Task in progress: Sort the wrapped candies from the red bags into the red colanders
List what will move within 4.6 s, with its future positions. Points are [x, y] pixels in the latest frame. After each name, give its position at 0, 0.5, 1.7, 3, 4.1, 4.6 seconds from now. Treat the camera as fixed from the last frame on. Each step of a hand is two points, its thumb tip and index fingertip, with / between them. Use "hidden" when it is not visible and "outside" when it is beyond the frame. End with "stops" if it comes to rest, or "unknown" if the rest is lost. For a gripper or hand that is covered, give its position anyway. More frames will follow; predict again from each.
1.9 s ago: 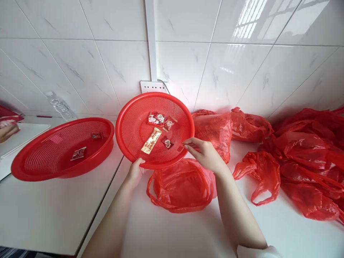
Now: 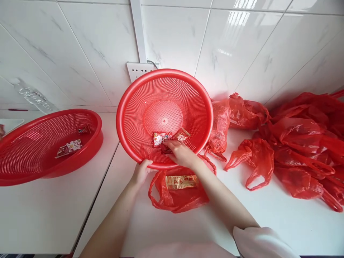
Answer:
small round red colander: [164, 119] [159, 117] [159, 117] [157, 118] [152, 122] [152, 122]
dark red candy packet: [167, 148] [177, 141] [179, 186] stops
small red candy packet with white print: [160, 126] [160, 126] [176, 144] [182, 136] [187, 176] [187, 176]
red candy packet with gold edges: [181, 136] [181, 136] [181, 136] [181, 136] [172, 145] [181, 140]
left hand: [153, 160]/[156, 155] [149, 158]/[152, 155] [150, 158]/[153, 155] [149, 158]/[150, 159] [145, 157]/[147, 158] [145, 156]/[147, 156]
right hand: [167, 153]/[163, 144] [176, 141]/[172, 140] [176, 140]/[172, 139] [184, 140]/[182, 133] [171, 149]/[170, 152] [176, 141]/[174, 139]

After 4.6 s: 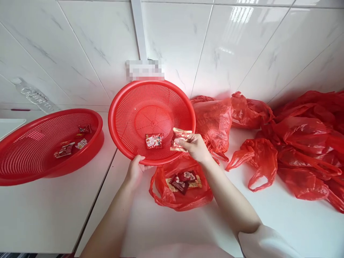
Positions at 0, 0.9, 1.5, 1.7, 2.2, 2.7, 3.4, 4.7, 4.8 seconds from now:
small round red colander: [152, 122] [157, 122] [167, 120] [159, 122] [156, 122] [152, 127] stops
red candy packet with gold edges: [181, 140] [186, 164] [180, 180] stops
red and white snack packet: [154, 140] [154, 140] [160, 154] [167, 156] [176, 140] [181, 134] [179, 136] [156, 152] [157, 153]
left hand: [145, 156]/[147, 156] [148, 157]/[150, 158] [150, 159]/[154, 152] [148, 157]/[153, 156] [147, 155]/[151, 154] [143, 152]/[151, 150] [140, 148]/[151, 151] [148, 158]/[153, 158] [148, 157]/[152, 162]
right hand: [177, 141]/[174, 139] [186, 143]/[181, 153] [161, 174]/[155, 150] [164, 164]/[159, 159] [178, 136]/[176, 141] [185, 128]/[179, 129] [176, 140]/[175, 133] [165, 146]/[163, 153] [163, 150]/[163, 155]

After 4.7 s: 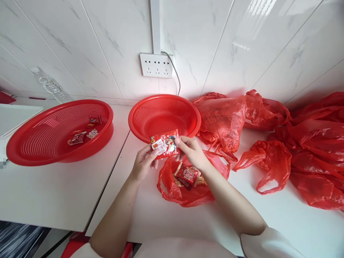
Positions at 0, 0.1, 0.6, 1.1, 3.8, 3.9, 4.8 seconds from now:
small round red colander: [164, 119] [164, 119] [164, 119] [164, 120] [174, 119] stops
red and white snack packet: [165, 145] [166, 146] [182, 156] [203, 177] stops
left hand: [158, 150]/[162, 150] [157, 149]/[161, 154] [151, 148]/[156, 155] unknown
right hand: [176, 139]/[173, 146] [174, 143]/[172, 148] [188, 152]/[186, 155] [188, 142]/[186, 133] unknown

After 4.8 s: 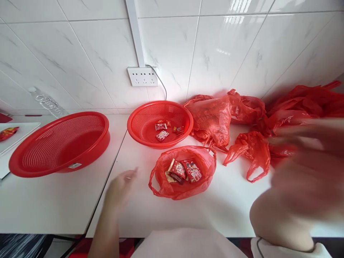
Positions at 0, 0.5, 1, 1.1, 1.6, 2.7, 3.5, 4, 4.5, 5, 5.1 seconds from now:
red plastic bag: [183, 173] [177, 164] [174, 158] [172, 169] [163, 158] [176, 152] [190, 149] [180, 157] [259, 146] outside outside
left hand: [136, 171]/[133, 177] [127, 141]/[128, 139] [173, 152]/[170, 127] [180, 154]/[182, 147] [166, 132]/[173, 133] [166, 140]/[165, 141] [144, 140]/[149, 136] [156, 145]/[155, 141] [152, 139]/[152, 136] [154, 138]/[155, 137] [154, 138]/[155, 138]

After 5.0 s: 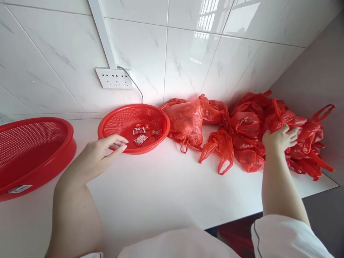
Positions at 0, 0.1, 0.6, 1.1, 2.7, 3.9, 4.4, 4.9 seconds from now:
small round red colander: [134, 128] [134, 128] [134, 128] [134, 128] [134, 128] [134, 128] [135, 131] [125, 118]
red plastic bag: [284, 123] [271, 134] stops
red plastic bag: [219, 148] [219, 148] [200, 156] [162, 147] [150, 177] [143, 181] stops
left hand: [126, 147]/[128, 145] [126, 146]/[129, 146] [149, 147]/[149, 147] [135, 158]/[135, 157] [143, 171]/[147, 172] [138, 197]/[137, 175] [117, 144]/[116, 151] [120, 159]/[127, 159]
right hand: [266, 126]/[267, 121] [244, 133]/[243, 129] [200, 139]/[203, 145] [199, 131]/[194, 131] [158, 184]/[156, 188] [169, 185]/[154, 165] [151, 142]/[154, 141] [155, 138]/[154, 137]

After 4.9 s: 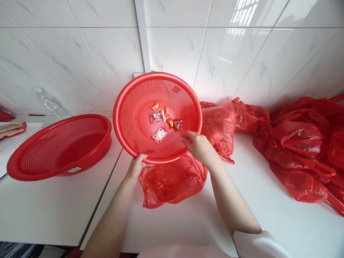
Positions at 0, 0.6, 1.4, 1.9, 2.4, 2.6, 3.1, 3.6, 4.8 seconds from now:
small round red colander: [157, 118] [173, 117] [161, 117] [162, 118] [160, 124] [157, 128] [157, 129] [157, 129] [162, 127]
red candy packet with black character: [175, 124] [180, 142] [177, 142] [176, 145] [178, 145] [176, 149] [171, 152] [167, 164] [179, 180]
left hand: [148, 156]/[154, 157] [156, 158]/[158, 157] [150, 155]/[154, 152] [150, 155]/[154, 152] [147, 153]/[150, 152] [146, 150]/[147, 150] [159, 162]/[161, 158] [168, 172]/[167, 179] [144, 154]/[147, 149]
right hand: [184, 140]/[182, 138] [181, 144]/[181, 135] [175, 150]/[172, 144] [174, 146]/[170, 144] [176, 142]/[171, 139] [178, 138]/[168, 142] [173, 146]/[164, 147] [168, 148]/[161, 159] [181, 145]/[181, 148]

